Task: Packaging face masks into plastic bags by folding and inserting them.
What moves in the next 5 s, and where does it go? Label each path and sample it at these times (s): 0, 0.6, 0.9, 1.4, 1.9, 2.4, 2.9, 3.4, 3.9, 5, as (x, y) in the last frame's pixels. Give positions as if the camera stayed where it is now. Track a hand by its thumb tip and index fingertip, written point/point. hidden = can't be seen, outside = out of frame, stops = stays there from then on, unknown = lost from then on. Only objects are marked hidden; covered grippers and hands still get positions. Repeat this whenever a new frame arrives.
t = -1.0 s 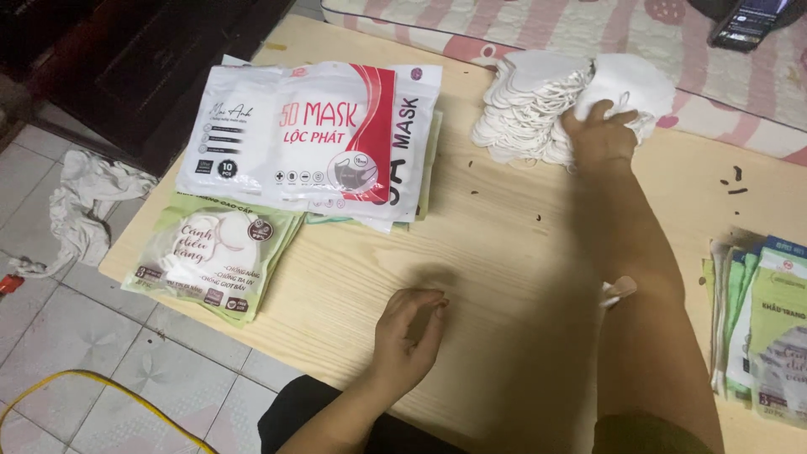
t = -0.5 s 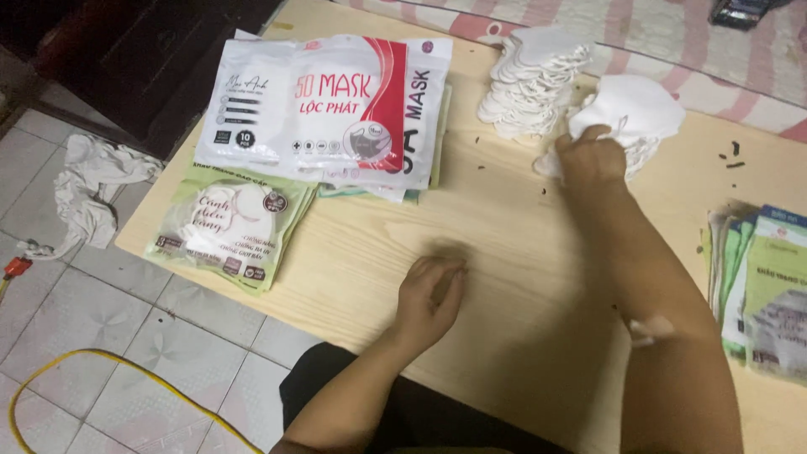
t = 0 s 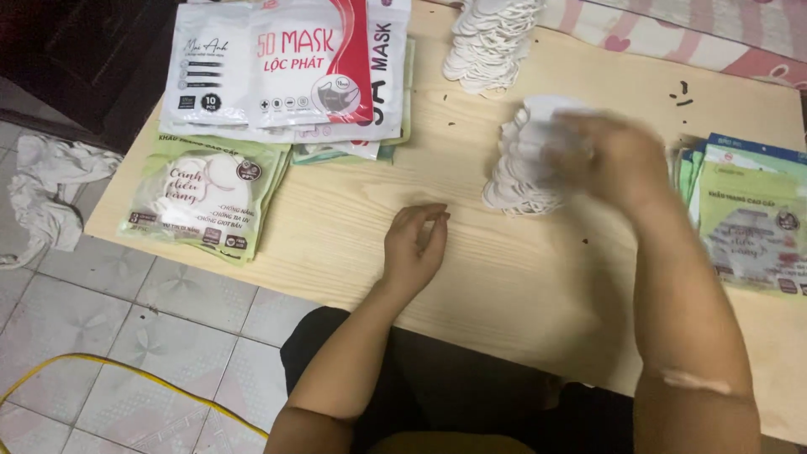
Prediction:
stack of white face masks: (535, 156) (536, 168) (534, 197) (537, 200) (530, 187) stops
left hand: (441, 216)/(445, 209) (465, 223)/(457, 212) (455, 215)/(449, 205) (457, 218)/(451, 207) (471, 233)/(459, 208) (516, 303)/(520, 242) (478, 291)/(505, 255) (481, 252)/(480, 220) (443, 200)/(450, 191) (452, 212)/(457, 203)
right hand: (553, 153)/(562, 120) (515, 143)/(550, 117) (497, 240)/(531, 171) (478, 244)/(502, 193) (549, 118)/(563, 91) (524, 162)/(529, 144) (536, 180)/(544, 145) (523, 234)/(536, 201) (534, 212)/(530, 204) (527, 208)/(526, 202)

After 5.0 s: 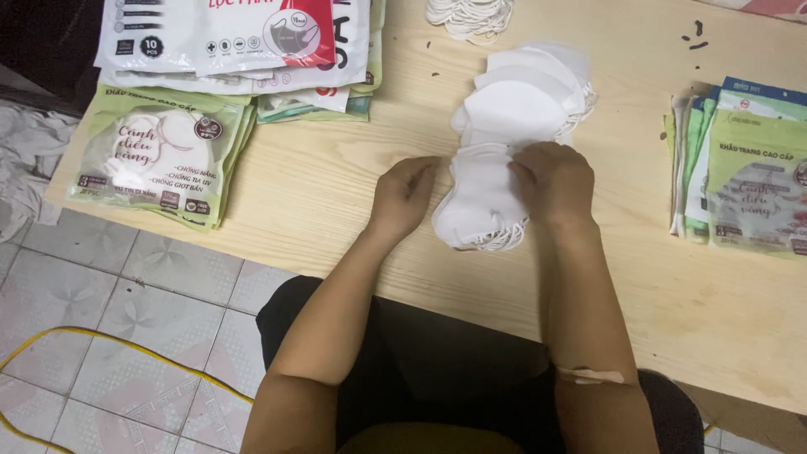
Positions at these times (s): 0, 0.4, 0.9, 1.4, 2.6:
white folded face mask: (482, 193) (471, 196) (415, 182) (400, 150) (439, 218)
white folded face mask: hidden hidden (480, 197) (476, 193) (454, 210)
left hand: (432, 168)/(438, 159) (451, 171)/(441, 145) (380, 156)/(391, 150) (378, 149)/(387, 136) (421, 186)/(441, 179)
right hand: (517, 164)/(516, 157) (523, 163)/(525, 156) (496, 174)/(507, 144) (500, 173)/(505, 156) (480, 187)/(490, 169)

